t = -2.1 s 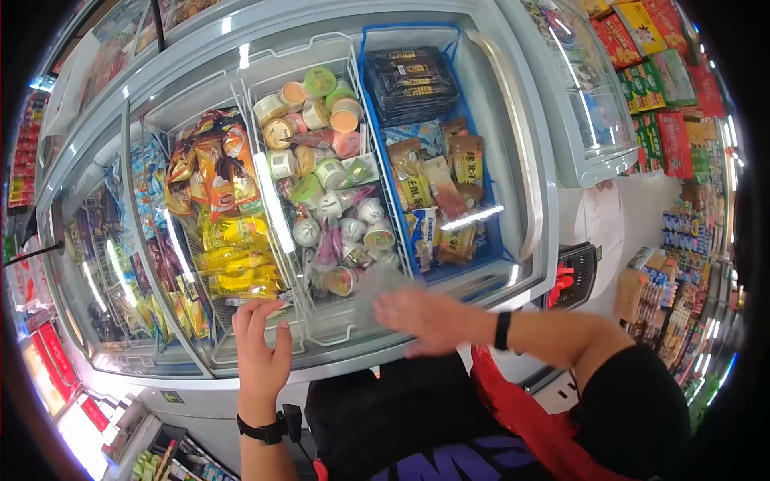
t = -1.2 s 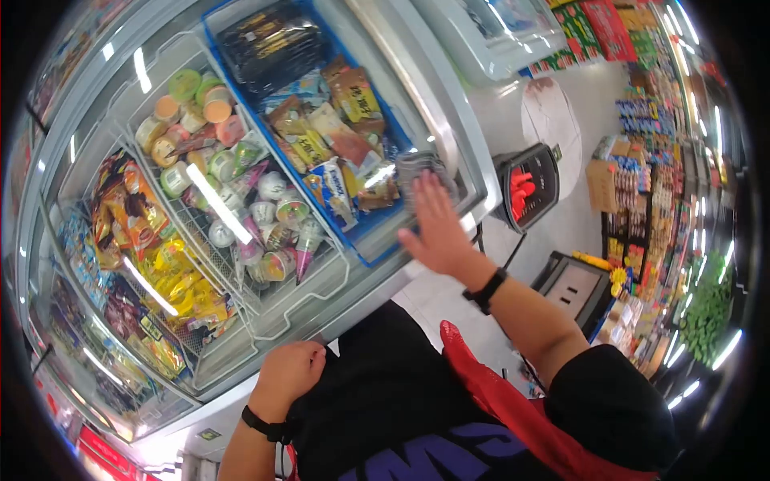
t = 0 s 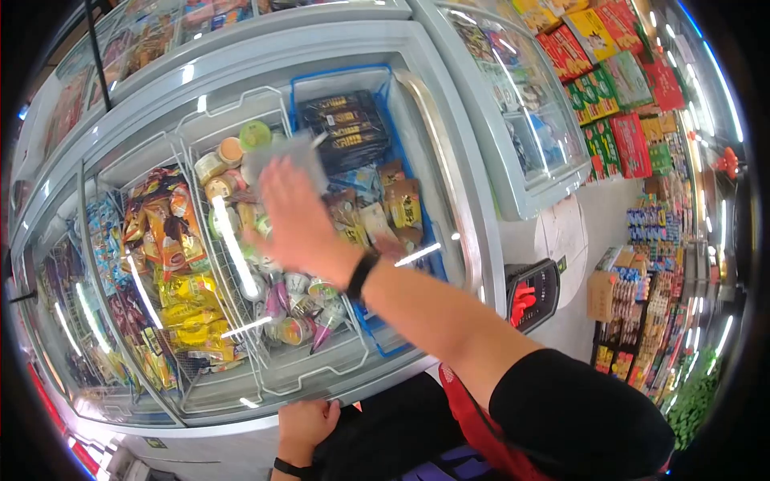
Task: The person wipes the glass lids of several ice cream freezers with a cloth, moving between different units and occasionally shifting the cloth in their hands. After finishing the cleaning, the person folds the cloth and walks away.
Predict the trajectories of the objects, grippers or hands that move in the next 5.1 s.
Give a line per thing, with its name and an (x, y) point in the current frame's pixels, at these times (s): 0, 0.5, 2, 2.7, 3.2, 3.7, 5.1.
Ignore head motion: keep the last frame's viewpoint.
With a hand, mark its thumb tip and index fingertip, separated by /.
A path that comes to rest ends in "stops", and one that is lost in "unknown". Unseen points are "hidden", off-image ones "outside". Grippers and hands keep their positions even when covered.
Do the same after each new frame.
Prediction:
gray cleaning cloth: (285, 170) (409, 162) (95, 284) (137, 142) (317, 148) (444, 228) (526, 467)
left hand: (336, 404)/(324, 416) (313, 419)/(312, 417) (155, 428)/(158, 437) (153, 427)/(163, 436) (155, 432)/(168, 437) (264, 469)/(272, 470) (441, 470)/(446, 460)
right hand: (256, 227)/(277, 169) (378, 187)/(407, 157) (109, 318)/(95, 305) (129, 171)/(141, 133) (290, 196)/(300, 160) (412, 279)/(427, 246) (536, 461)/(536, 457)

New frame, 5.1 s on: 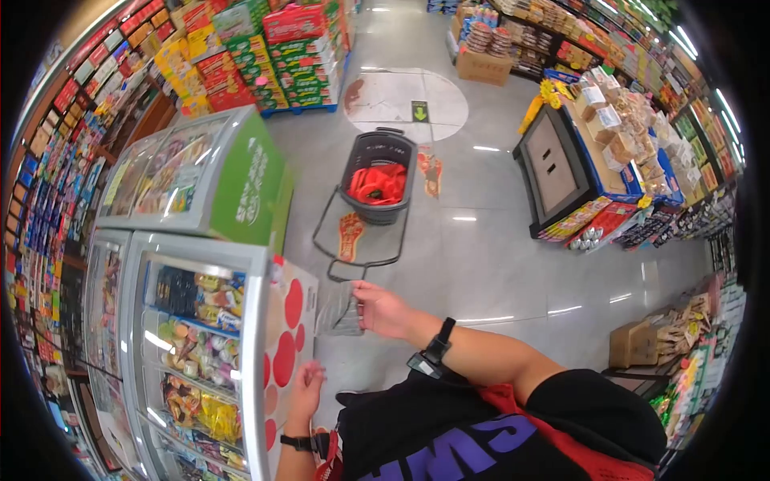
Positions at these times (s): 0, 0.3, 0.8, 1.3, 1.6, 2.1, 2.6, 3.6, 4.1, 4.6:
gray cleaning cloth: (339, 308) (463, 234) (490, 132) (488, 75) (476, 57) (425, 24) (361, 16) (245, 53) (177, 106) (197, 121)
left hand: (322, 375)/(319, 364) (451, 248)/(446, 234) (479, 119)/(483, 126) (479, 75)/(477, 77) (469, 56)/(465, 54) (424, 24)/(420, 23) (351, 12)/(349, 16) (242, 56)/(243, 63) (226, 113)/(224, 116) (226, 160)/(228, 172)
right hand: (351, 290)/(342, 289) (480, 207)/(466, 209) (497, 129)/(489, 132) (496, 69)/(491, 70) (481, 55)/(477, 53) (432, 26)/(428, 26) (355, 15)/(355, 18) (237, 50)/(239, 55) (181, 102)/(180, 107) (212, 111)/(200, 122)

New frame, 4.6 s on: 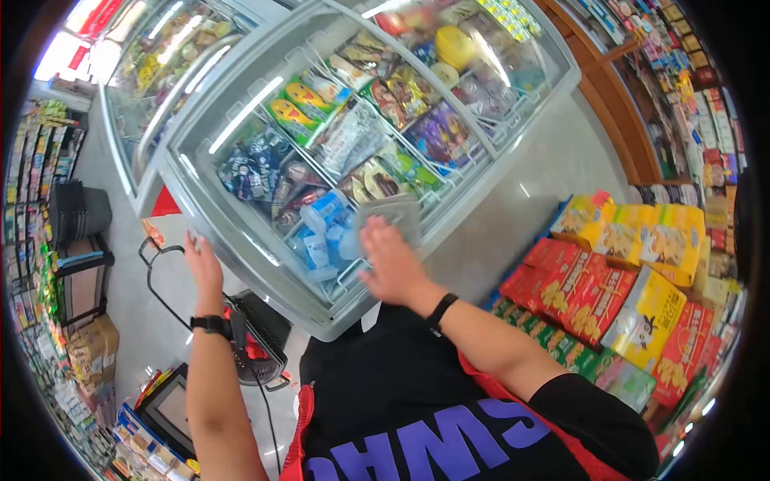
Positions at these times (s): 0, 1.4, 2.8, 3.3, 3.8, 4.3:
gray cleaning cloth: (389, 225) (462, 152) (295, 37) (234, 92) (245, 201) (256, 210)
left hand: (200, 238)/(188, 229) (182, 203)/(180, 206) (184, 209)/(181, 214) (182, 204)/(178, 205) stops
right hand: (363, 274)/(364, 233) (412, 187)/(441, 153) (263, 81)/(275, 41) (220, 140)/(222, 103) (252, 266)/(235, 230) (275, 269)/(248, 237)

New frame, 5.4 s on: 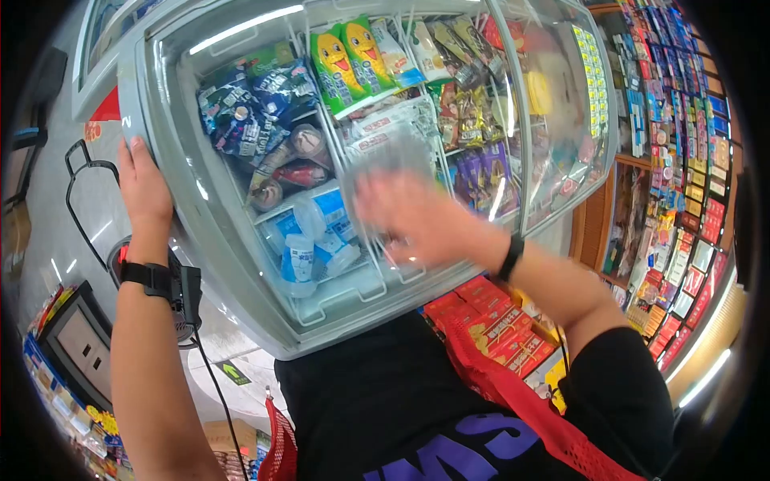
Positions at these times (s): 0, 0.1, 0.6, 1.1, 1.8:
gray cleaning cloth: (387, 172) (371, 52) (459, 237) (488, 42) (494, 59)
right hand: (384, 248)/(358, 198) (357, 115)/(344, 65) (444, 289)/(436, 247) (440, 62)/(474, 27) (448, 90)/(471, 56)

